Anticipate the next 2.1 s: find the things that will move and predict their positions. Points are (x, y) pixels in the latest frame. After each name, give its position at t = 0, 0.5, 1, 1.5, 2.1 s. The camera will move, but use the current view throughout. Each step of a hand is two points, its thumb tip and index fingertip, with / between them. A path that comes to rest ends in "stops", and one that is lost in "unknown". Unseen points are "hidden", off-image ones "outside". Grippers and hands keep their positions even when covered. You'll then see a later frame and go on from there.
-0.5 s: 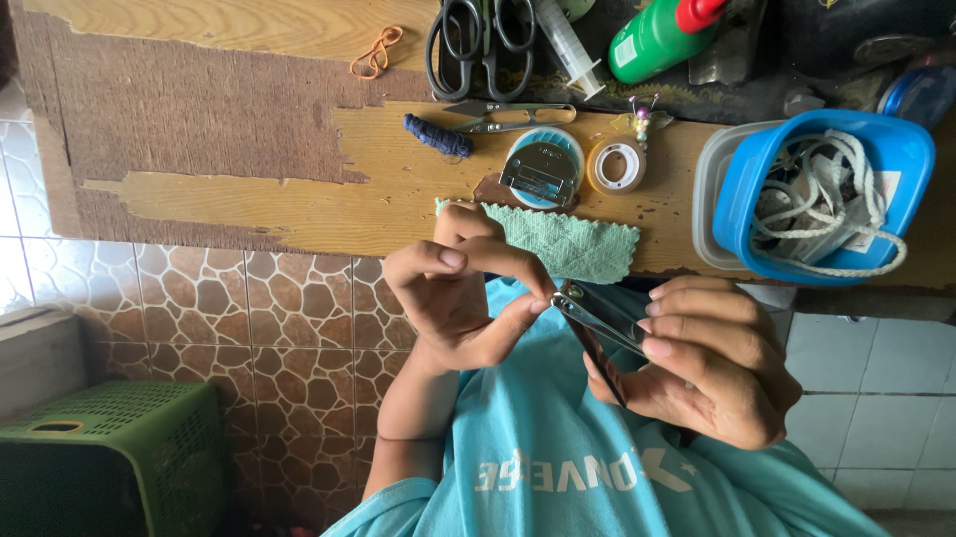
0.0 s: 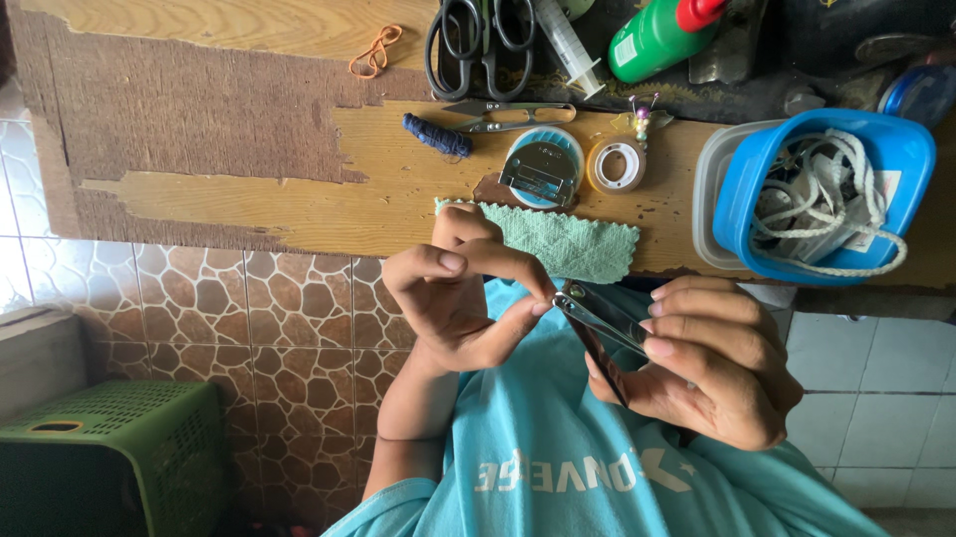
right hand: (576, 366)/(658, 336) (582, 360)/(662, 328) (579, 362)/(651, 334) (586, 354)/(643, 339) (593, 354)/(646, 340)

